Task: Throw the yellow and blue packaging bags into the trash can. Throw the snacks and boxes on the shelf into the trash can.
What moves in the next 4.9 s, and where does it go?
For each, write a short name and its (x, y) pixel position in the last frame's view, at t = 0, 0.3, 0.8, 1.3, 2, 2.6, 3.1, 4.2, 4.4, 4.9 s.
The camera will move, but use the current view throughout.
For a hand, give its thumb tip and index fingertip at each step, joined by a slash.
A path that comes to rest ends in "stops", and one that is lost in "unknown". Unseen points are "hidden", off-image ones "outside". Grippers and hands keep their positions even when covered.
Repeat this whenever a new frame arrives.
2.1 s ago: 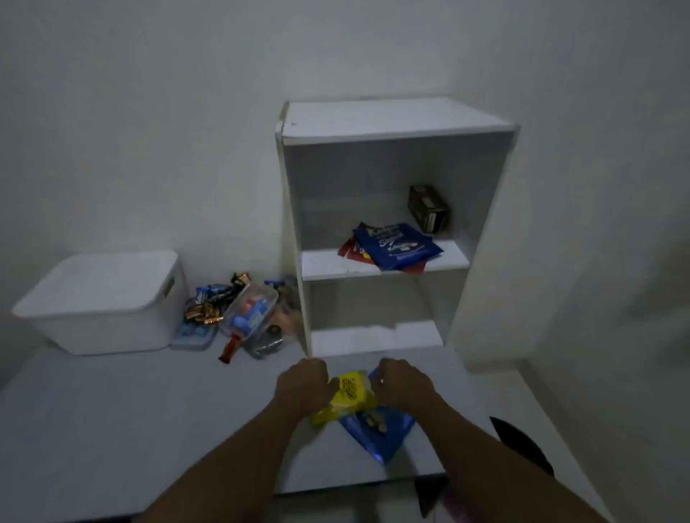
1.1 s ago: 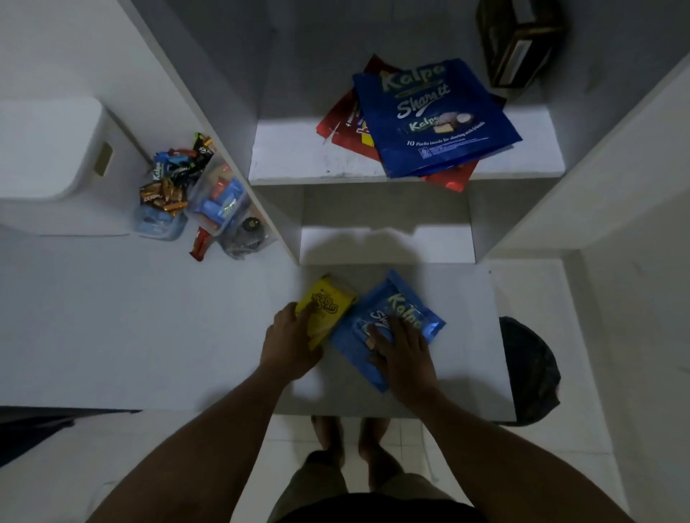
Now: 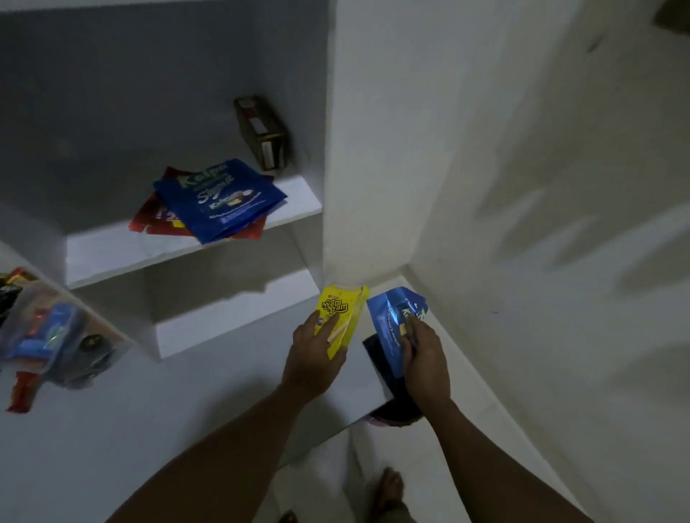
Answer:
yellow snack bag: (340, 316) (391, 302) (387, 379) (397, 394) (376, 378) stops
light blue Kalpa bag: (396, 324) (448, 315) (434, 344) (412, 366) hidden hidden hidden hidden hidden hidden
stack of blue and red snack bags: (213, 201) (213, 201) (213, 201) (213, 201) (213, 201) (213, 201) (220, 202) (195, 202) (182, 199) (187, 213)
dark brown snack box: (262, 133) (262, 133) (262, 133) (262, 133) (262, 133) (262, 133) (257, 129) (242, 129) (235, 126) (252, 145)
left hand: (344, 351)/(338, 319) (409, 320)/(400, 303) (416, 362)/(400, 358) (401, 368)/(393, 376) (395, 309)/(392, 314) (192, 234)/(180, 228) (235, 212)/(201, 191) (194, 223)/(162, 195) (183, 217)/(148, 193) (209, 241)/(146, 216)
right hand: (406, 338)/(409, 319) (458, 323)/(458, 311) (441, 341)/(437, 339) (415, 360)/(419, 367) (405, 301)/(399, 301) (238, 200)/(231, 195) (239, 149)/(252, 112) (248, 156)/(244, 136) (237, 154)/(238, 136) (280, 188)/(275, 157)

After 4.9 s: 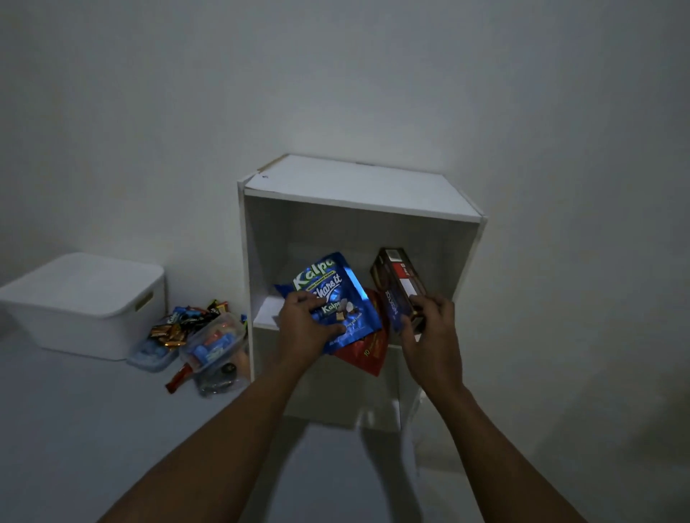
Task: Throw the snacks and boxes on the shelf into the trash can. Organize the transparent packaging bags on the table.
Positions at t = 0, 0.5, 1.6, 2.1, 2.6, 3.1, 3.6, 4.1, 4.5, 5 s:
stack of blue and red snack bags: (339, 310) (451, 428) outside outside outside outside hidden hidden hidden hidden
dark brown snack box: (399, 285) (528, 417) outside outside outside outside hidden hidden hidden hidden
left hand: (344, 332)/(319, 302) (488, 481)/(455, 431) outside outside outside (462, 466)/(438, 452) (257, 439)/(237, 425) (121, 404)/(108, 393) (135, 360)/(128, 352) (193, 347)/(192, 350)
right hand: (405, 319)/(410, 299) (569, 481)/(574, 454) outside outside outside (492, 458)/(485, 450) (303, 412)/(302, 398) (178, 397)/(186, 387) (173, 354)/(178, 350) (222, 353)/(225, 359)

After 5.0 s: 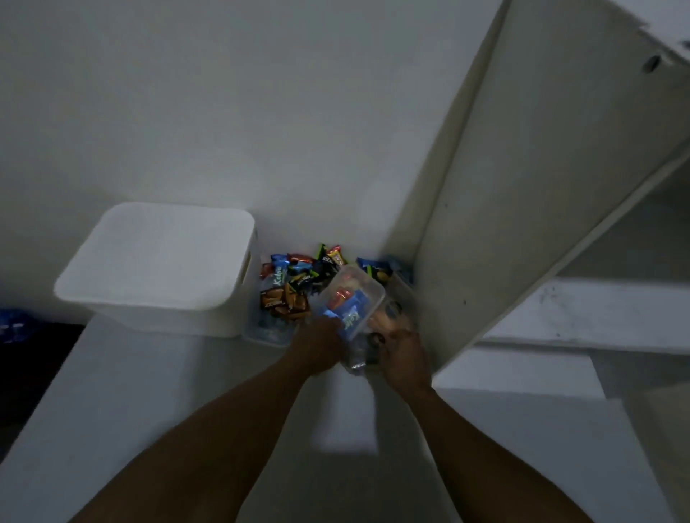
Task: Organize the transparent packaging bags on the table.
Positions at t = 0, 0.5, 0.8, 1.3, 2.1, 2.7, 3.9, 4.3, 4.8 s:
clear zip bag of dark snacks: (368, 348) (374, 349) (377, 343) (367, 309) (312, 237) (314, 242) (297, 238) (300, 237) (303, 222)
left hand: (348, 341)/(344, 340) (381, 332)/(389, 340) (383, 316)/(388, 308) (374, 260)/(367, 263) (318, 161)/(322, 159) (301, 153)/(308, 160) (275, 145)/(279, 153) (290, 143)/(297, 154) (286, 119)/(292, 122)
right hand: (383, 341)/(385, 343) (401, 339)/(396, 337) (409, 329)/(400, 329) (416, 267)/(401, 271) (347, 163)/(341, 168) (337, 158)/(338, 157) (300, 157)/(306, 152) (300, 155)/(306, 150) (342, 119)/(325, 123)

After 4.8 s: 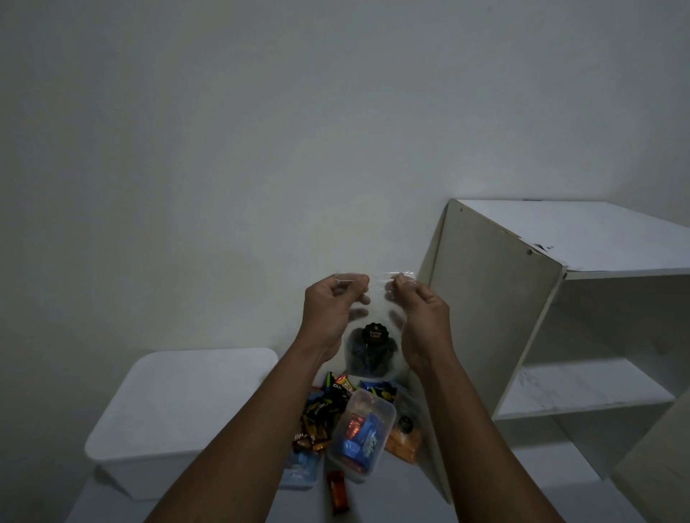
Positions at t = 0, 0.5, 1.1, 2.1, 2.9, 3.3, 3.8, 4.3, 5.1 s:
clear zip bag of dark snacks: (372, 338) (366, 340) (367, 362) outside outside stops
clear zip bag of orange snacks: (404, 434) (404, 434) (404, 434) (404, 434) (404, 434) (407, 436) (407, 406) (387, 368) (383, 362)
left hand: (365, 279)/(365, 280) (363, 283)/(362, 285) (345, 298)/(359, 304) outside (400, 431)/(391, 413) (403, 405)/(397, 390) (408, 370)/(401, 380) (371, 338)/(375, 346) (382, 325)/(381, 324)
right hand: (397, 277)/(389, 280) (403, 276)/(385, 279) (380, 351)/(373, 349) outside (416, 440)/(426, 440) (413, 438)/(411, 439) (419, 401)/(422, 401) (411, 344)/(408, 340) (408, 317)/(398, 322)

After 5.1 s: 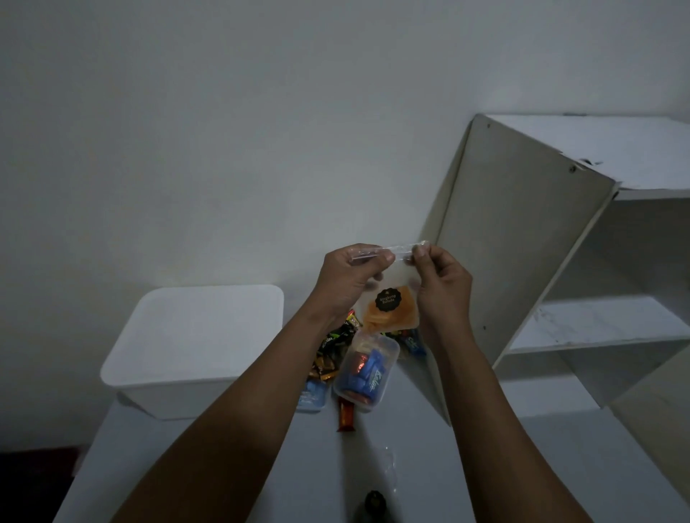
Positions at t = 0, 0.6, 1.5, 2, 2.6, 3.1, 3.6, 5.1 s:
clear zip bag of orange snacks: (390, 297) (382, 296) (375, 296) (376, 305) (354, 298) (362, 304) (363, 315) (363, 304)
left hand: (390, 257)/(389, 255) (380, 251)/(382, 252) (365, 244)/(367, 249) (373, 251)/(381, 257) (342, 236)/(351, 248) (358, 256)/(353, 267) (373, 293)/(374, 286) (356, 298)/(358, 279)
right hand: (419, 247)/(407, 253) (410, 249)/(406, 251) (389, 248)/(389, 247) (381, 255)/(380, 252) (390, 252)/(381, 255) (376, 291)/(371, 277) (377, 277)/(370, 292) (364, 315)/(359, 308)

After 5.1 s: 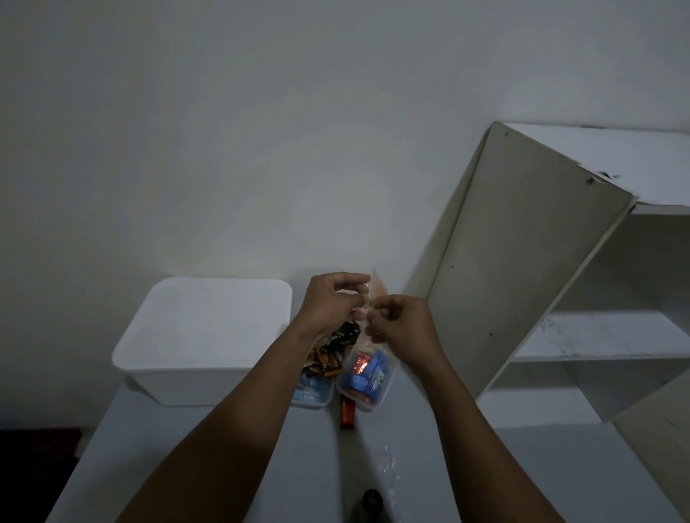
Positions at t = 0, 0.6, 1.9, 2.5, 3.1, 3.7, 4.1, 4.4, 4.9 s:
clear zip bag of orange snacks: (373, 304) (366, 308) (365, 317) (398, 399) (431, 521) outside stops
left hand: (367, 298)/(369, 280) (365, 300)/(365, 285) (362, 290)/(367, 291) (388, 388)/(388, 376) outside (415, 461)/(415, 438) (386, 347)/(382, 335) (395, 327)/(384, 330) (394, 332)/(387, 335)
right hand: (373, 315)/(369, 308) (371, 313)/(365, 295) (379, 290)/(366, 299) (417, 358)/(412, 363) (450, 512)/(464, 483) (436, 456)/(441, 437) (420, 357)/(419, 357) (407, 359)/(403, 361) (402, 341)/(396, 341)

